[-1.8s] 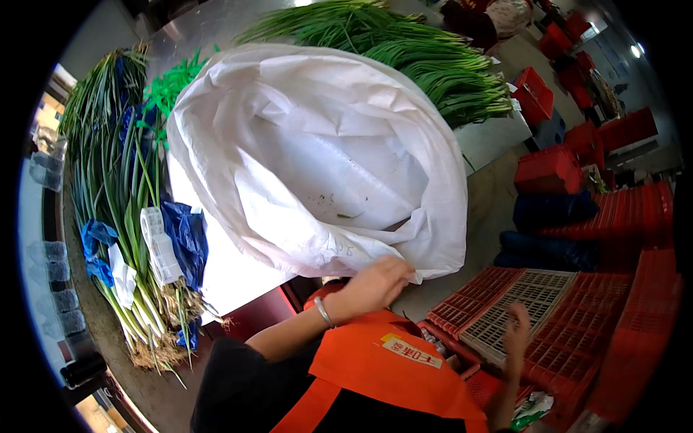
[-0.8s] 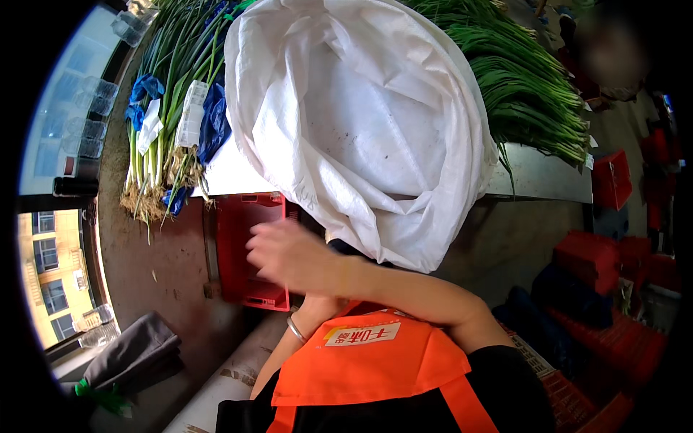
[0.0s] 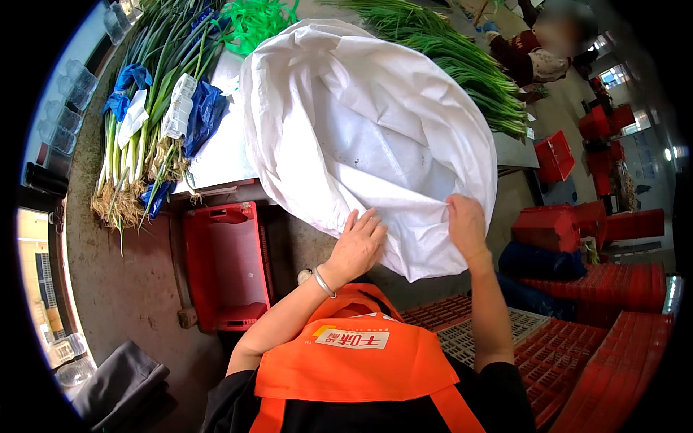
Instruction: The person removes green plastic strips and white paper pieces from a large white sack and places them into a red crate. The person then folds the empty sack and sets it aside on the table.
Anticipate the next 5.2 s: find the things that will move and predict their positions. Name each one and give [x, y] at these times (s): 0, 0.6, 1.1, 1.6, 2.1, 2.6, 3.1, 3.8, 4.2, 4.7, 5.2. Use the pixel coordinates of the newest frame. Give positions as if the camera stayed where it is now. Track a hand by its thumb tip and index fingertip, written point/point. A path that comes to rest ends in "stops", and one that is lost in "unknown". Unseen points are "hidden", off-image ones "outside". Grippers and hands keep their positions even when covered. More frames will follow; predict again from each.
large white woven sack: [368, 152] [285, 220] [240, 332] [220, 367] [195, 353] [218, 301] [232, 316] [240, 321] [220, 329] [180, 269] [213, 248]
left hand: [377, 245]/[381, 231] [244, 333]/[224, 327] [290, 399]/[283, 387] [269, 389]/[264, 378] [252, 361]/[248, 350] [238, 351]/[235, 355] [238, 333]/[231, 336] [258, 338]/[252, 341] [220, 356]/[216, 359] [251, 349]/[253, 348] [190, 341]/[193, 341]
right hand: [452, 209]/[448, 204] [249, 320]/[240, 319] outside outside/[191, 432] [135, 307]/[132, 308] [224, 221]/[220, 218] [216, 254]/[217, 254] [225, 279]/[224, 284] [150, 224]/[155, 222] [111, 136]/[112, 142] [220, 57]/[219, 60]

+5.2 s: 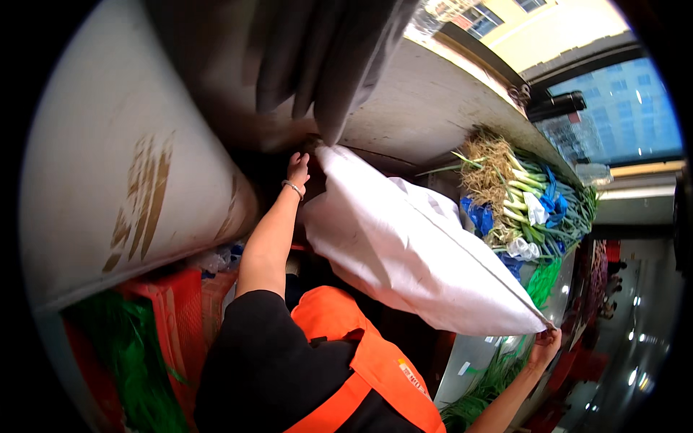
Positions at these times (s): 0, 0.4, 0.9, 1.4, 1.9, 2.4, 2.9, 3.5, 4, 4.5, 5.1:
large white woven sack: [412, 247] [410, 275] [407, 269] [396, 261] [403, 242] [417, 209] [431, 215] [413, 213] [435, 205] [464, 222] [464, 239]
left hand: [307, 156]/[299, 153] [317, 204]/[307, 184] [309, 193]/[310, 175] [283, 192]/[289, 181] [272, 148]/[276, 147] [252, 91]/[249, 75] [176, 53]/[184, 42] [240, 34]/[244, 25] outside outside outside
right hand: [554, 330]/[553, 329] [543, 348]/[540, 349] [542, 359]/[539, 360] [545, 336]/[543, 338] [554, 249]/[550, 251] [574, 226]/[573, 222] [556, 226]/[556, 224] [543, 229]/[544, 229] [573, 247]/[572, 245] [578, 230]/[576, 226] [570, 251]/[570, 248]

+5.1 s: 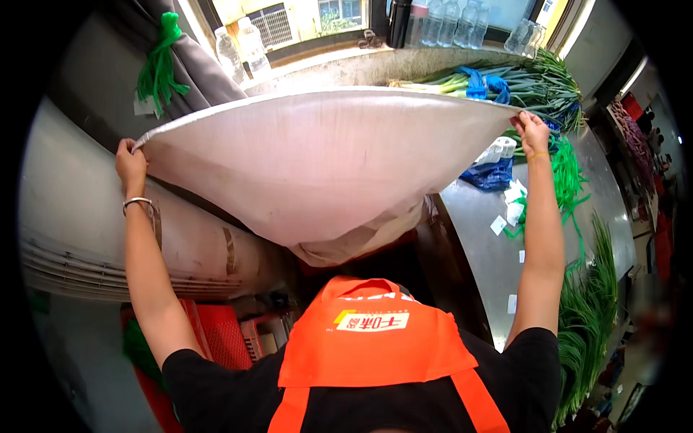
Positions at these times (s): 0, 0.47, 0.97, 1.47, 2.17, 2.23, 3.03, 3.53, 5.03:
large white woven sack: [325, 168] [335, 202] [323, 180] [336, 239] [335, 284] [344, 285] [344, 259] [340, 260] [293, 185]
left hand: [134, 149]/[134, 149] [153, 170]/[156, 165] [132, 141]/[129, 137] [168, 280]/[168, 273] [230, 343]/[232, 342] [233, 345]/[235, 342] [333, 289]/[319, 263] [277, 318]/[274, 308] [221, 9]/[210, 8]
right hand: [520, 111]/[519, 110] [515, 145]/[513, 143] [502, 96]/[497, 92] [504, 242]/[503, 240] [468, 312]/[469, 311] [469, 315]/[469, 313] [343, 267]/[343, 262] [388, 248]/[400, 238] [333, 224]/[336, 207]

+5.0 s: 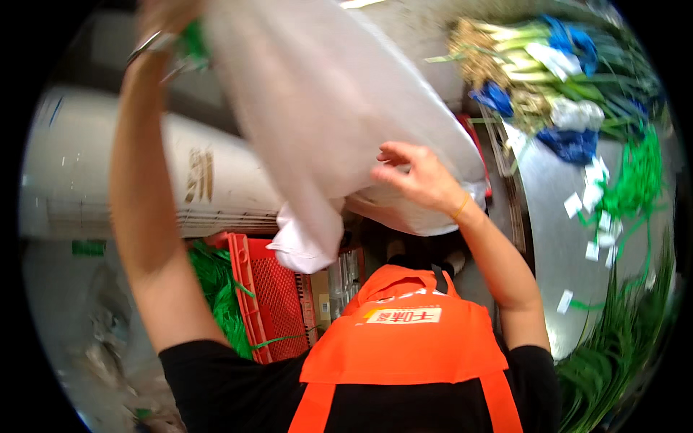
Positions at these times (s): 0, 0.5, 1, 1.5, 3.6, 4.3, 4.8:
large white woven sack: [346, 124] [392, 125] [357, 141] [315, 143] [390, 98] [316, 104] [268, 162]
left hand: outside [295, 153]/[294, 105] [268, 171]/[269, 165] [211, 47]/[206, 31] [274, 232]/[271, 229] [69, 80]/[76, 77] [92, 83]/[99, 80]
right hand: [385, 171]/[394, 151] [375, 90]/[378, 88] [382, 40]/[396, 49] outside unknown

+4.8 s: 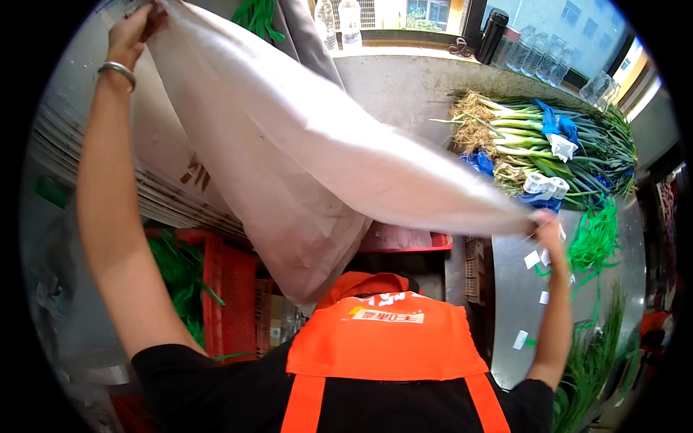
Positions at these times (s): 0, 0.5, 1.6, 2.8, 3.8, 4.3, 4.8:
large white woven sack: [303, 162] [384, 108] [410, 132] [396, 203] [409, 345] outside outside
left hand: [149, 6]/[154, 8] outside/[173, 1] outside [419, 126]/[438, 137] [406, 260]/[433, 269] [461, 329]/[465, 327] [492, 366]/[501, 362]
right hand: [534, 222]/[529, 225] [631, 130]/[630, 131] [590, 69]/[586, 68] [448, 220]/[451, 219] outside outside outside

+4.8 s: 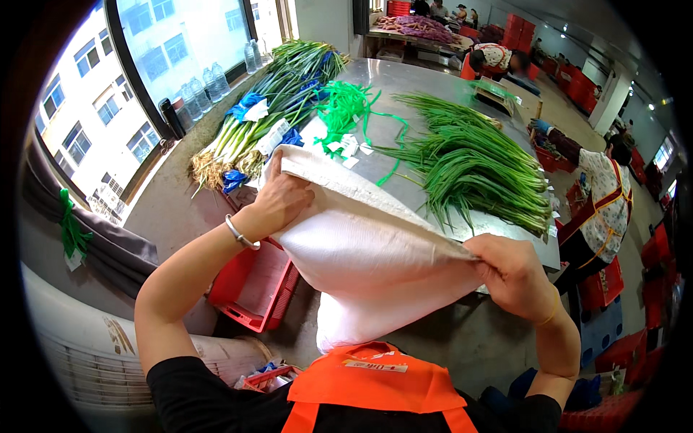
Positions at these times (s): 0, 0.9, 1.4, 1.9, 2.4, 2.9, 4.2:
large white woven sack: [368, 249] [336, 236] [334, 212] [371, 234] [350, 241] [272, 220] [207, 224]
left hand: [304, 201]/[309, 195] [276, 185]/[279, 177] [225, 195]/[214, 186] [252, 248]/[255, 227] [222, 167]/[207, 172] [140, 131]/[130, 123] [296, 292]/[324, 291]
right hand: [479, 265]/[469, 253] [447, 201]/[438, 191] [439, 107]/[436, 104] [468, 109]/[462, 105] [469, 183]/[466, 180] [359, 143]/[334, 111] [235, 46]/[231, 46]

